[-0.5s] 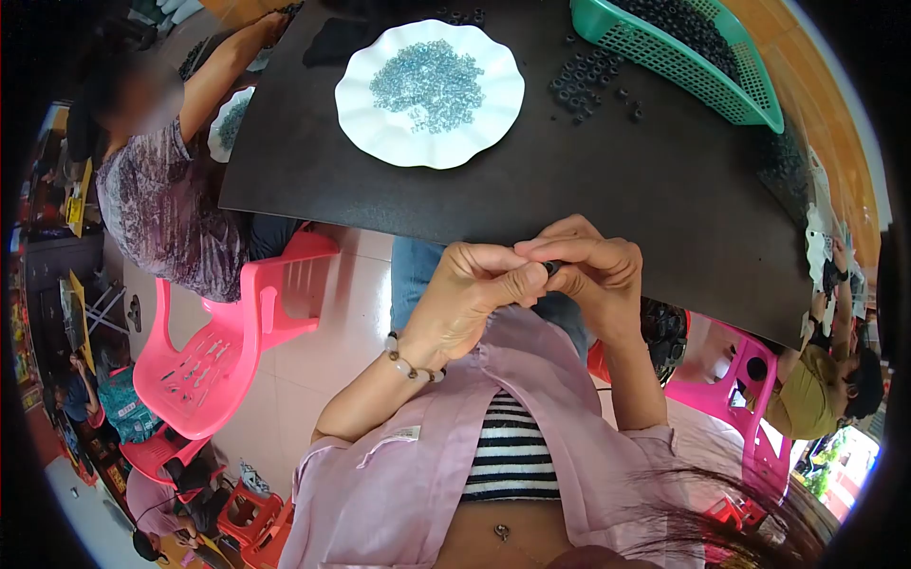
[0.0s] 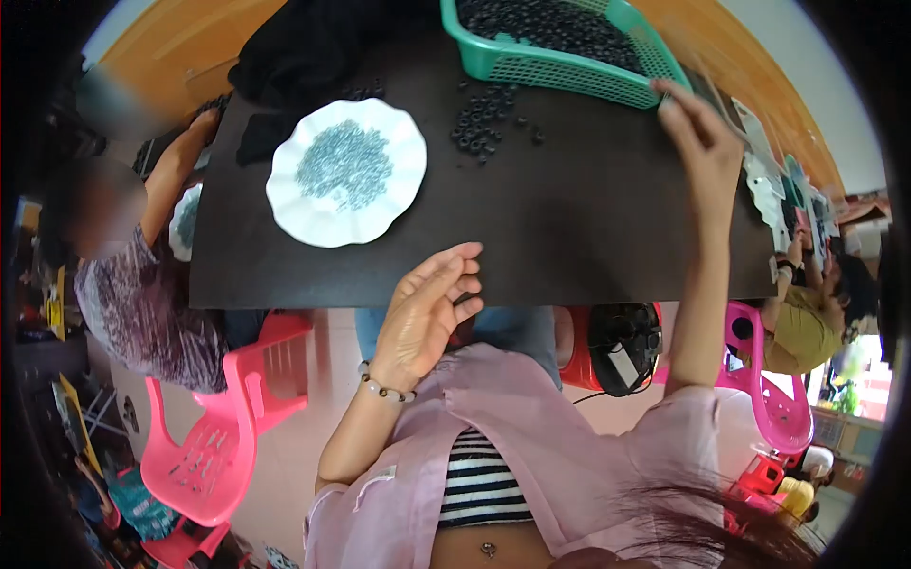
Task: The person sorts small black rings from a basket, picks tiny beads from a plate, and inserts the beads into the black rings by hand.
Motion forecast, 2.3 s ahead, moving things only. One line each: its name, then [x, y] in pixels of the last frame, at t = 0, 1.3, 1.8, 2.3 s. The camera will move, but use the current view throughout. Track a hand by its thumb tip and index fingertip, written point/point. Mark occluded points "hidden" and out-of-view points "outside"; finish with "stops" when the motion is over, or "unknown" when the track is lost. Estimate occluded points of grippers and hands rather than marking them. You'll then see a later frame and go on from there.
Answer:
left hand: [456, 261]/[477, 251] [501, 300]/[578, 448] [512, 296]/[567, 399] [471, 276]/[481, 271]
right hand: [664, 110]/[661, 92] [564, 119]/[563, 110] [520, 130]/[508, 122] [509, 138]/[501, 127]

